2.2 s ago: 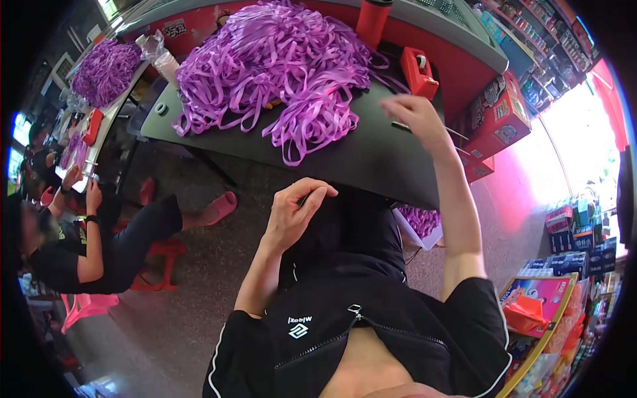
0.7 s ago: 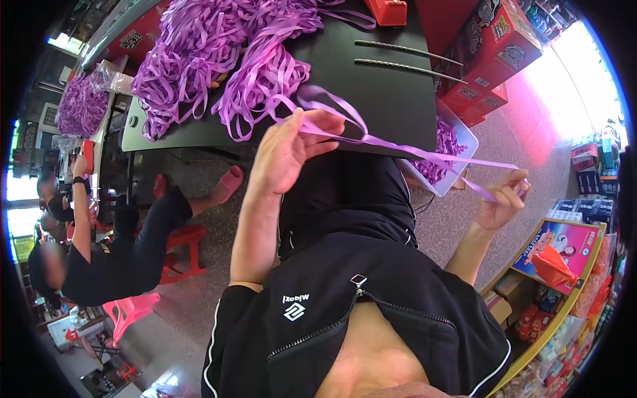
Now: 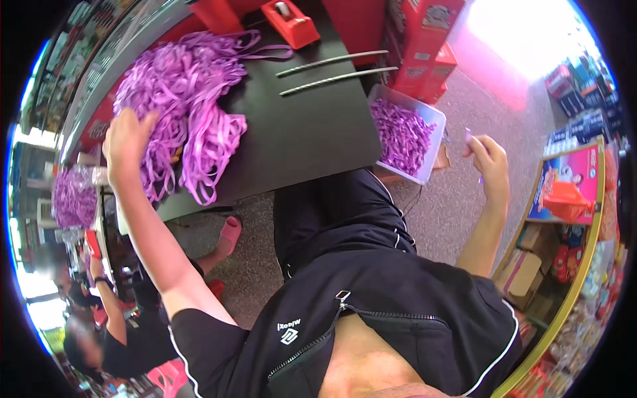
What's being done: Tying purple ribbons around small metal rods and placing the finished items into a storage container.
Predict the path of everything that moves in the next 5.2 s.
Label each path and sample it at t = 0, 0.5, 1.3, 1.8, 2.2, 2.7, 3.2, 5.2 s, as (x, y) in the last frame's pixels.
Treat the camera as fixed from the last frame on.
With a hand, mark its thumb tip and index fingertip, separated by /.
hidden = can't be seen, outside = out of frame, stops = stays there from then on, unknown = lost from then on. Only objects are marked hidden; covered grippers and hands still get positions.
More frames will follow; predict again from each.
purple ribbon strip: (470, 137) (424, 196) (415, 165) (441, 172) (404, 98) (382, 47) (369, 61) (357, 68)
left hand: (145, 106)/(134, 112) (411, 166)/(432, 177) (417, 176)/(425, 178) (400, 160)/(404, 139) (358, 31)/(356, 26) (345, 36)/(346, 28) (358, 45)/(357, 37) (356, 53)/(356, 51)
right hand: (476, 138)/(470, 139) (434, 222)/(432, 221) (427, 189)/(408, 195) (428, 137)/(423, 145) (417, 65)/(412, 63) (392, 52)/(388, 47) (379, 69)/(376, 62) (359, 78)/(354, 78)

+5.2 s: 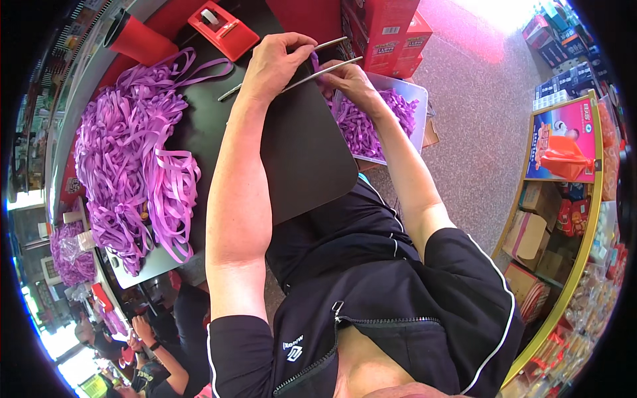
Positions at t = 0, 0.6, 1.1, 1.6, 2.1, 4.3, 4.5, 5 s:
purple ribbon strip: (316, 63) (318, 77) (322, 83) (330, 96) (323, 80) (322, 81) (324, 82) (318, 87)
right hand: (320, 73)/(316, 73) (332, 105)/(331, 102) (344, 115)/(342, 108) (362, 139)/(358, 136) (355, 97)/(356, 95) (345, 114)/(339, 114) (340, 111)/(331, 111) (329, 112)/(321, 113)

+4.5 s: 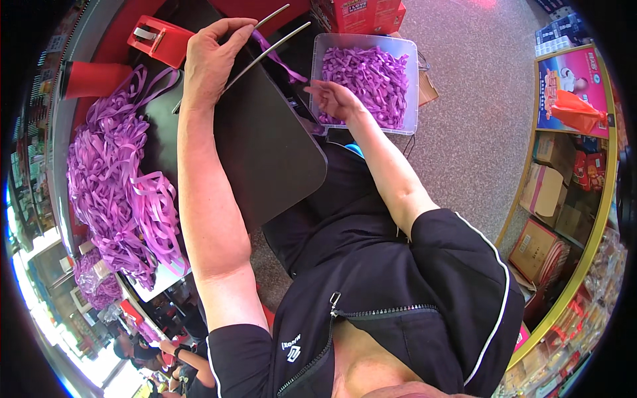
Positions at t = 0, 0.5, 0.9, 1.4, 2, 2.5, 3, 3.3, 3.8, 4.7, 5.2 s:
purple ribbon strip: (280, 61) (284, 64) (283, 64) (285, 64) (303, 79) (331, 107) (326, 112) (319, 72) outside outside outside
left hand: (248, 27)/(251, 24) (248, 28)/(251, 23) (248, 28)/(252, 24) (248, 29)/(252, 24) (253, 30)/(254, 24) (263, 31)/(260, 19) (265, 30)/(261, 18) (271, 30)/(266, 17) (262, 32)/(263, 18) (265, 32)/(266, 21) (263, 32)/(259, 22)
right hand: (320, 81)/(311, 84) (308, 85)/(301, 88) (310, 93)/(310, 93) (322, 101)/(325, 98) (350, 132)/(346, 126) (393, 192)/(384, 185) (377, 261)/(372, 229) (362, 232)/(320, 185) outside outside outside

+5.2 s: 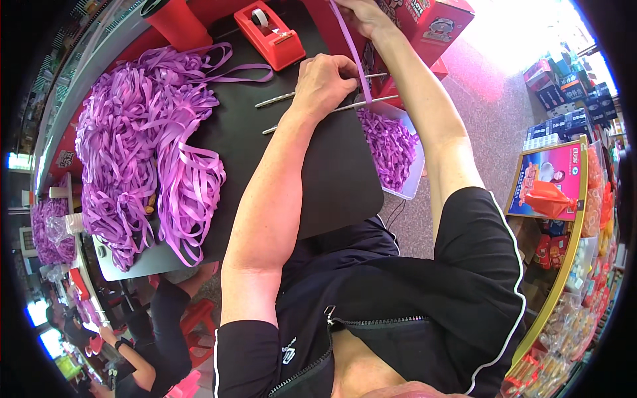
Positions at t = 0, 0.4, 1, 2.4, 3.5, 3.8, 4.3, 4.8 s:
purple ribbon strip: (351, 50) (350, 62) (360, 118) (367, 125) (356, 70) (361, 85) (362, 94) (360, 94)
left hand: (352, 82)/(349, 72) (352, 82)/(354, 72) (351, 81)/(353, 72) (346, 77)/(348, 69) (351, 80)/(349, 71) (351, 79)/(354, 65) (351, 76)/(353, 63) (369, 87)/(357, 90)
right hand: (330, 0)/(323, 1) (335, 24)/(329, 25) (370, 155)/(363, 151) (383, 176)/(377, 172) (359, 38)/(345, 42) (357, 55)/(347, 58) (377, 105)/(364, 107) (383, 92)/(366, 105)

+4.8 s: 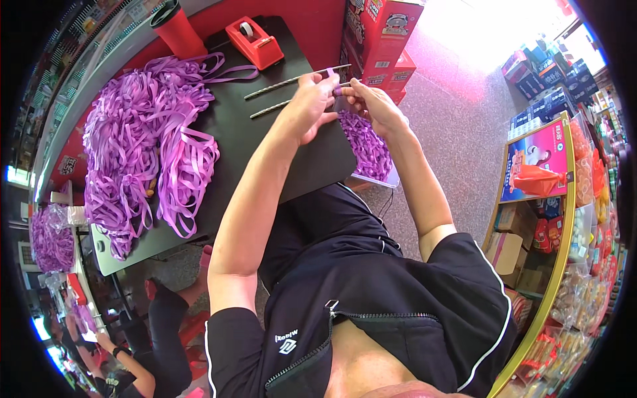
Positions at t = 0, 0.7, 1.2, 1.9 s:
left hand: (337, 70)/(330, 78) (296, 61)/(321, 68) (293, 62)/(327, 65) (292, 59)/(330, 61)
right hand: (354, 80)/(341, 94) (355, 91)/(341, 97) (302, 28)/(296, 29) (272, 25)/(278, 31)

